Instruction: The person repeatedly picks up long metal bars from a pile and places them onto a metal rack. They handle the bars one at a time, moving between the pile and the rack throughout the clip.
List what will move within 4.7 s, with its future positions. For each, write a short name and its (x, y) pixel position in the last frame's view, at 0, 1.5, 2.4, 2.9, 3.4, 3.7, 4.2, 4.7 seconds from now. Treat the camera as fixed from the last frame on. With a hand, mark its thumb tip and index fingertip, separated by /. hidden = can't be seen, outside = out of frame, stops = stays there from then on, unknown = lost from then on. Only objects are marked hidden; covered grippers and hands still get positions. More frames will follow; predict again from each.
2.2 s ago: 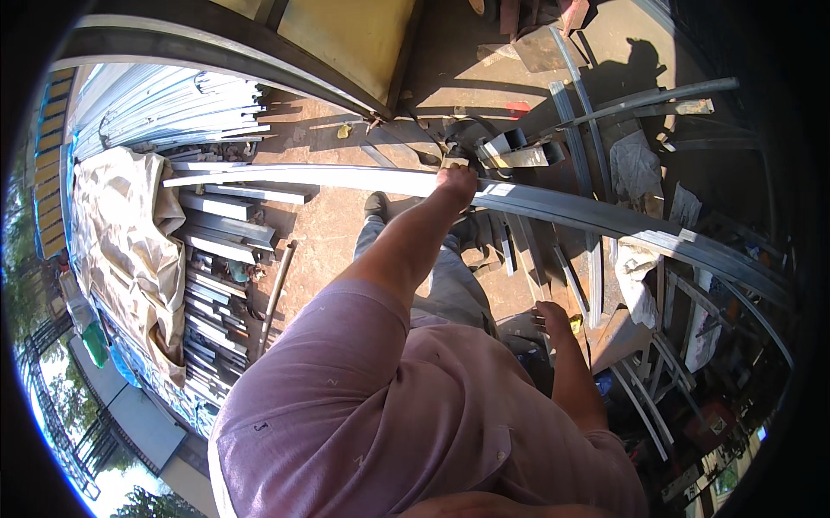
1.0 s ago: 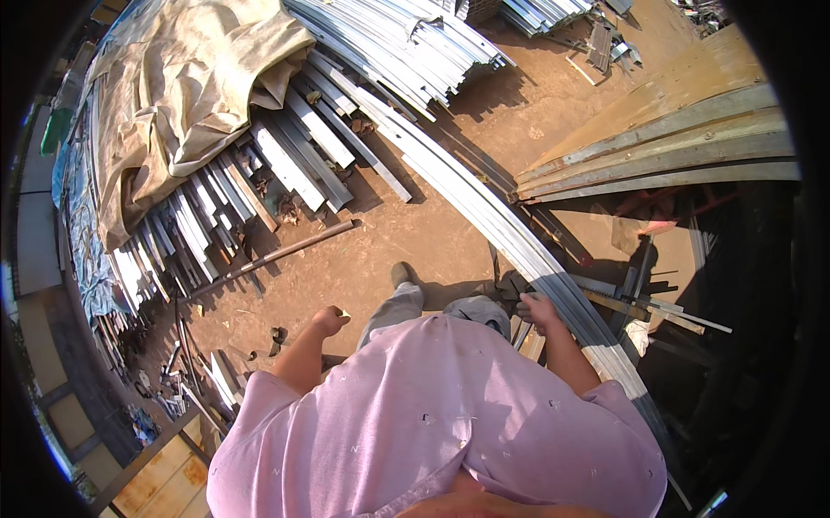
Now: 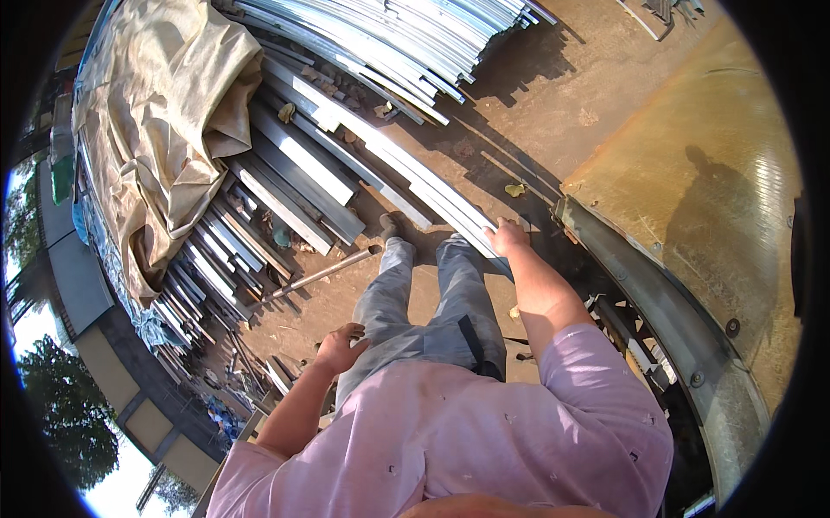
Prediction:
wide gray rectangular metal bar: (340, 114) (340, 114) (340, 86) (330, 88) (376, 44) (350, 71) stops
narrow weathered metal bar: hidden hidden hidden hidden (268, 83) (268, 83) (268, 83) (304, 83)
left hand: (369, 342)/(362, 330) (341, 240)/(335, 226) (340, 245)/(330, 232) (349, 241)/(341, 229) (356, 242)/(348, 232) (355, 239)/(348, 228) (349, 243)/(341, 231) (351, 245)/(343, 234)
right hand: (485, 229)/(501, 221) (348, 86)/(360, 88) (330, 71)/(348, 78) (349, 116)/(366, 111) (396, 38)/(397, 25) (351, 96)/(356, 93) (371, 113)/(386, 121) (363, 105)/(385, 115)

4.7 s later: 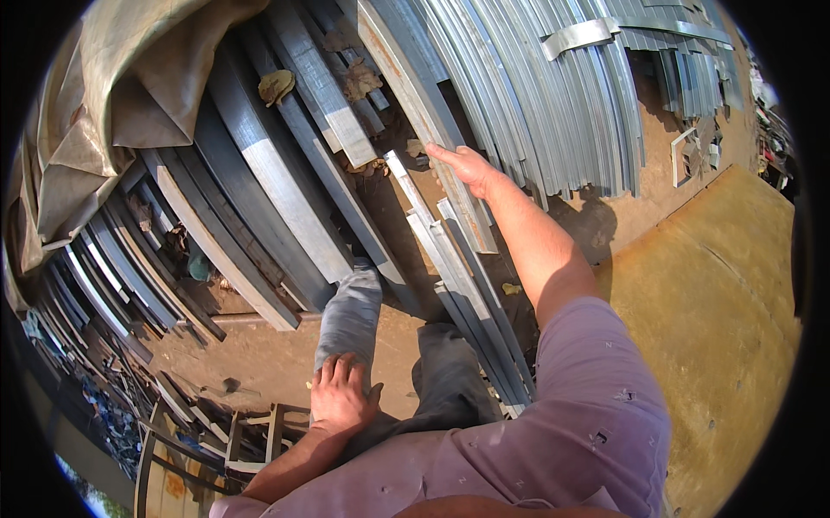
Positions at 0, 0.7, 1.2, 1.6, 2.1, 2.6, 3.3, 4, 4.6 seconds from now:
long galvanized square tube: hidden hidden hidden (359, 39) (367, 36) (493, 62) (532, 221) (526, 486) outside
left hand: (377, 389)/(361, 366) (377, 388)/(361, 364) (365, 387)/(348, 363) (352, 389)/(335, 367) (374, 393)/(356, 371) (392, 374)/(372, 355) (310, 457)/(288, 443) (324, 485)/(312, 475) (499, 500)/(530, 488)
right hand: (427, 149)/(432, 165) (470, 150)/(487, 144) (365, 95)/(395, 80) (354, 59)/(381, 52) (372, 69)/(385, 63) (553, 322)/(563, 320) (549, 413)/(559, 400) (517, 481)/(520, 472) outside

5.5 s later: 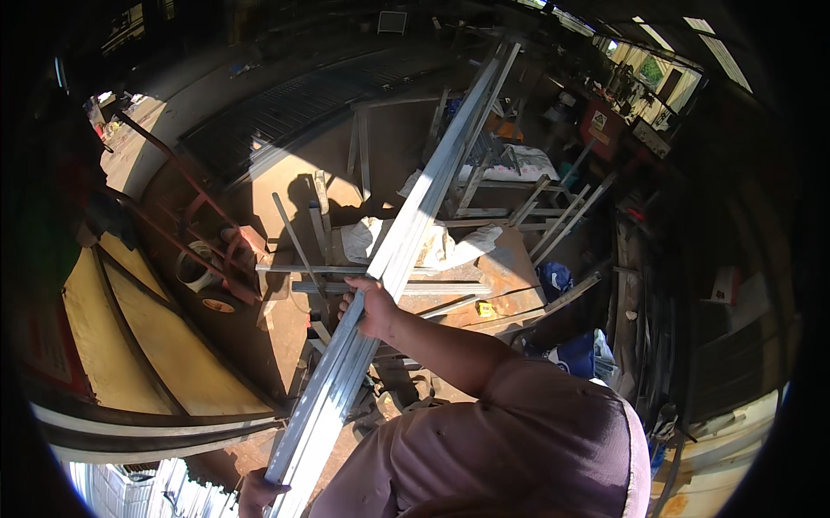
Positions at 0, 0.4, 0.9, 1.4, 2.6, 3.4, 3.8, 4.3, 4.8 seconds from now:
long galvanized square tube: (315, 388) (335, 342) (368, 283) (358, 281) (388, 297) (390, 319) (391, 340) (372, 356) (357, 391)
left hand: (291, 480)/(280, 477) (291, 462)/(275, 465) (325, 424)/(312, 416) (352, 322)/(334, 311) (336, 434)/(329, 442) (365, 364)/(361, 368) (359, 404)/(351, 405) (369, 357)/(346, 353) (450, 503)/outside
right hand: (347, 278)/(351, 289) (412, 168)/(408, 180) (410, 167)/(410, 179) (359, 237)/(358, 246) (398, 208)/(402, 211) (375, 285)/(375, 291) (397, 245)/(398, 249) (376, 259)/(382, 267) (373, 264)/(382, 269)

